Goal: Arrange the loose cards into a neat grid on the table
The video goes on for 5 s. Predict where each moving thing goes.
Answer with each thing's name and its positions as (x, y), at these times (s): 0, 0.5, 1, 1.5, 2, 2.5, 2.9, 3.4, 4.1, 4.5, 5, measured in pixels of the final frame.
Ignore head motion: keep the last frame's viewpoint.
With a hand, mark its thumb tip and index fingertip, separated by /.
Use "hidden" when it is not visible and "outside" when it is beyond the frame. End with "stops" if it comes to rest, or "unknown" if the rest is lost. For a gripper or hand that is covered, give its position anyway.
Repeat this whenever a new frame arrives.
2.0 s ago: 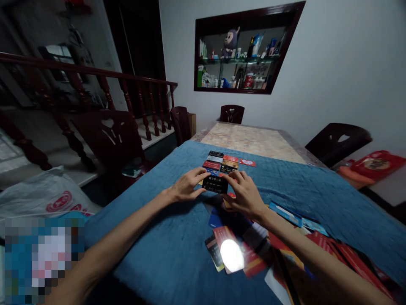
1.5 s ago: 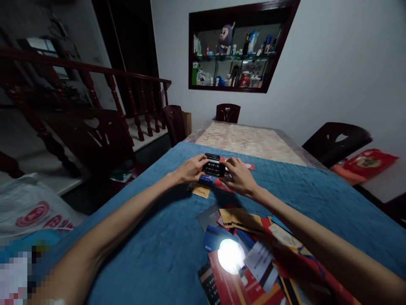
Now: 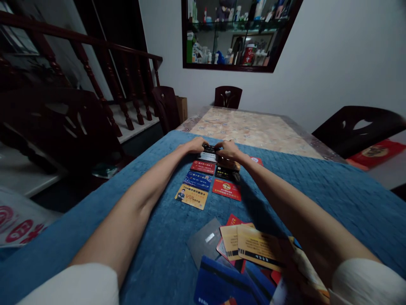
red card with gold stripe: (230, 302) (230, 302) (230, 302) (230, 302) (230, 302) (218, 297) (207, 270) (210, 258) (207, 256) (209, 253) (215, 231)
left hand: (200, 149)/(209, 148) (200, 147)/(207, 145) (202, 153)/(208, 153) (212, 204)/(220, 206) outside outside outside outside/(224, 290) outside/(214, 287) outside/(204, 301) (194, 260)/(205, 255)
right hand: (219, 152)/(214, 149) (220, 151)/(216, 148) (224, 162)/(219, 157) (229, 198)/(220, 190) outside outside outside outside/(224, 303) outside outside (249, 284)/(237, 276)

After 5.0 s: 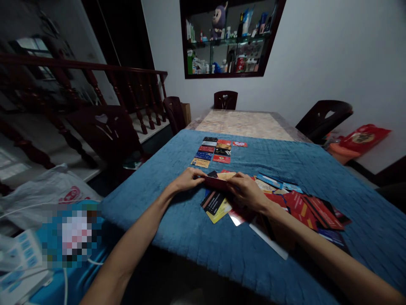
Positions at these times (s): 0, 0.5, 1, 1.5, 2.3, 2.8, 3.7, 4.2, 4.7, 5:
red card with gold stripe: (216, 183) (217, 182) (221, 178) (223, 178) (222, 184) (221, 177) (226, 159) (226, 150) (228, 139) (227, 137)
left hand: (204, 180)/(209, 180) (205, 179)/(209, 180) (211, 180)/(215, 179) (204, 173)/(209, 173) (213, 182)/(217, 182) (210, 176)/(213, 174) (217, 164)/(223, 153) (220, 155)/(226, 145) (222, 142)/(224, 138) (221, 140)/(223, 137)
right hand: (229, 185)/(225, 187) (227, 189)/(225, 188) (227, 183)/(220, 182) (234, 176)/(229, 175) (229, 181)/(226, 179) (232, 180)/(227, 172) (234, 163)/(231, 152) (232, 155)/(231, 144) (232, 143)/(232, 136) (232, 140)/(230, 137)

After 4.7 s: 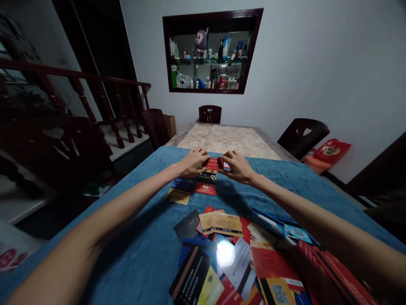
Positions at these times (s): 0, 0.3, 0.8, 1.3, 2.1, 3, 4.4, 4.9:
gold card with dark stripe: (226, 224) (226, 224) (226, 224) (226, 224) (226, 224) (226, 224) (226, 224) (208, 232)
left hand: (206, 169)/(209, 163) (205, 164)/(207, 160) (205, 163)/(206, 162) (203, 163)/(206, 164) (204, 162)/(208, 162) (205, 176)/(208, 174) (208, 243)/(202, 236) (198, 250)/(196, 243)
right hand: (218, 170)/(217, 160) (218, 164)/(216, 160) (217, 164)/(215, 162) (216, 165)/(215, 164) (216, 165)/(214, 163) (219, 179)/(214, 174) (217, 245)/(210, 228) (220, 243)/(217, 238)

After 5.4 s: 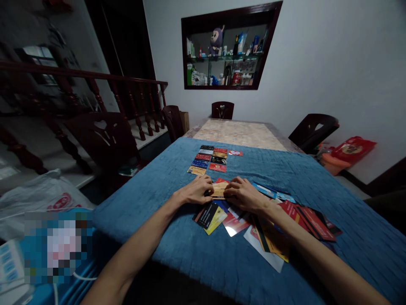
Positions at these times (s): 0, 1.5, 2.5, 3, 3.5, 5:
gold card with dark stripe: (219, 191) (221, 188) (218, 183) (216, 181) (212, 175) (197, 169)
left hand: (212, 199)/(212, 197) (210, 185)/(212, 187) (206, 182)/(210, 182) (204, 177)/(208, 173) (201, 175)/(205, 166) (188, 173)/(193, 169)
right hand: (226, 199)/(223, 196) (230, 190)/(226, 191) (228, 187)/(222, 176) (220, 187)/(219, 176) (220, 179)/(218, 170) (202, 175)/(203, 171)

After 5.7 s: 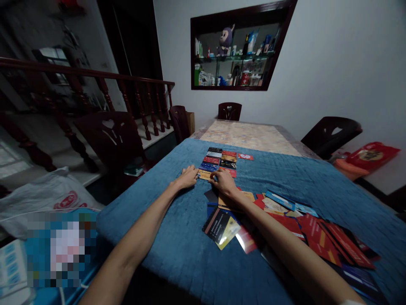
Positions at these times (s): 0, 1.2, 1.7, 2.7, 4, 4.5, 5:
black card with brown stripe: (216, 225) (216, 225) (216, 225) (207, 218) (206, 212) (206, 200) (205, 197)
left hand: (195, 177)/(199, 176) (198, 177)/(199, 174) (205, 185)/(207, 183) (209, 218)/(206, 209) (202, 210)/(199, 210) (194, 203)/(197, 205) (196, 201)/(200, 202)
right hand: (209, 181)/(211, 178) (215, 182)/(211, 177) (223, 213)/(215, 208) (216, 223)/(209, 210) (215, 209)/(209, 209) (220, 205)/(210, 201) (216, 203)/(215, 203)

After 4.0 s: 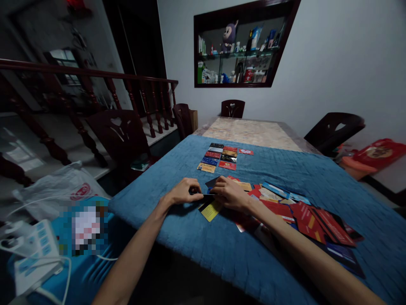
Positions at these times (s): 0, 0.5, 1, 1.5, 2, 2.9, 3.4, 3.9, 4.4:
black card with brown stripe: (207, 198) (206, 188) (206, 185) (207, 185) (207, 187) (214, 188) (214, 185) (211, 182) (214, 172)
left hand: (202, 196)/(200, 196) (195, 190)/(199, 192) (198, 188)/(201, 189) (118, 205)/(119, 199) unknown
right hand: (214, 196)/(209, 196) (219, 193)/(210, 189) (215, 190)/(214, 191) (215, 186)/(213, 185) (215, 186)/(213, 185) (215, 183)/(212, 182) (215, 188)/(212, 181) (218, 186)/(214, 176) (222, 178)/(219, 167)

